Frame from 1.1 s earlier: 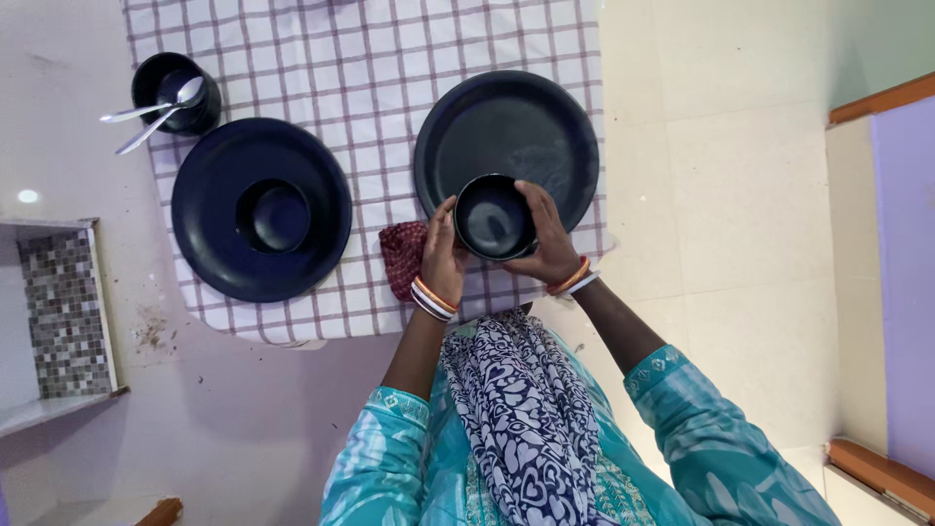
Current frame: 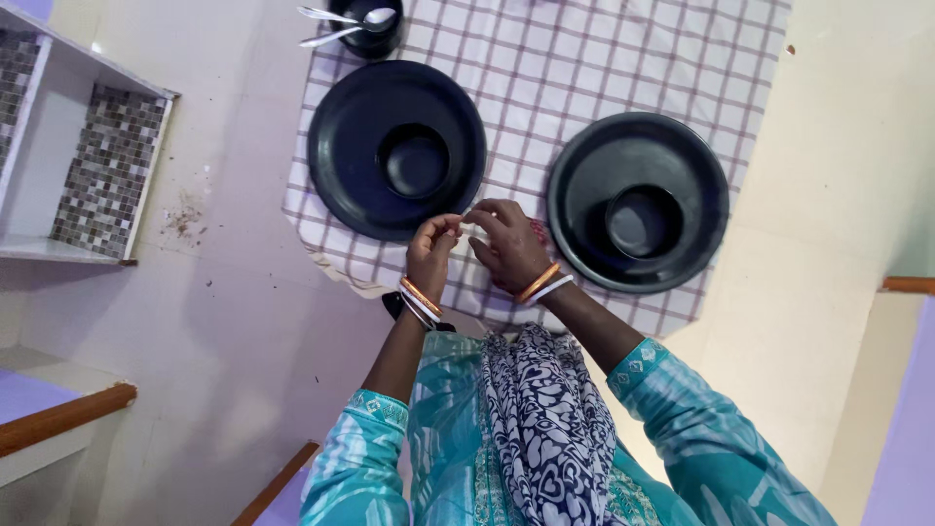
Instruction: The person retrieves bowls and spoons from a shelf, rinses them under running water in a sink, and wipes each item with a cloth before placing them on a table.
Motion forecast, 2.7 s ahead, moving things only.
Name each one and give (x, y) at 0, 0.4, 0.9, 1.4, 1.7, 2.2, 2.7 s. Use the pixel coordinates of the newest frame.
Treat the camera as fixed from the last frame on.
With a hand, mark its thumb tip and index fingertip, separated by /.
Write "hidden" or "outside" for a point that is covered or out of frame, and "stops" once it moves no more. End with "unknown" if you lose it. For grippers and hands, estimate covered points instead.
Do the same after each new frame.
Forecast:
pair of steel spoons: (351, 25) (351, 25) (358, 35) (330, 33) (358, 110) (475, 243) (496, 263)
red checked cloth: (539, 232) (539, 232) (539, 232) (539, 232) (539, 232) (518, 248) (525, 242)
left hand: (452, 232)/(458, 218) (323, 131)/(325, 115) (322, 22)/(325, 33) (309, 48)/(320, 61) (341, 124)/(365, 123) (468, 254)/(478, 264) (485, 278)/(490, 286)
right hand: (473, 245)/(468, 220) (335, 120)/(332, 102) (350, 49)/(342, 54) (323, 58)/(319, 68) (342, 149)/(338, 146) (524, 252)/(551, 242) (509, 254)/(527, 240)

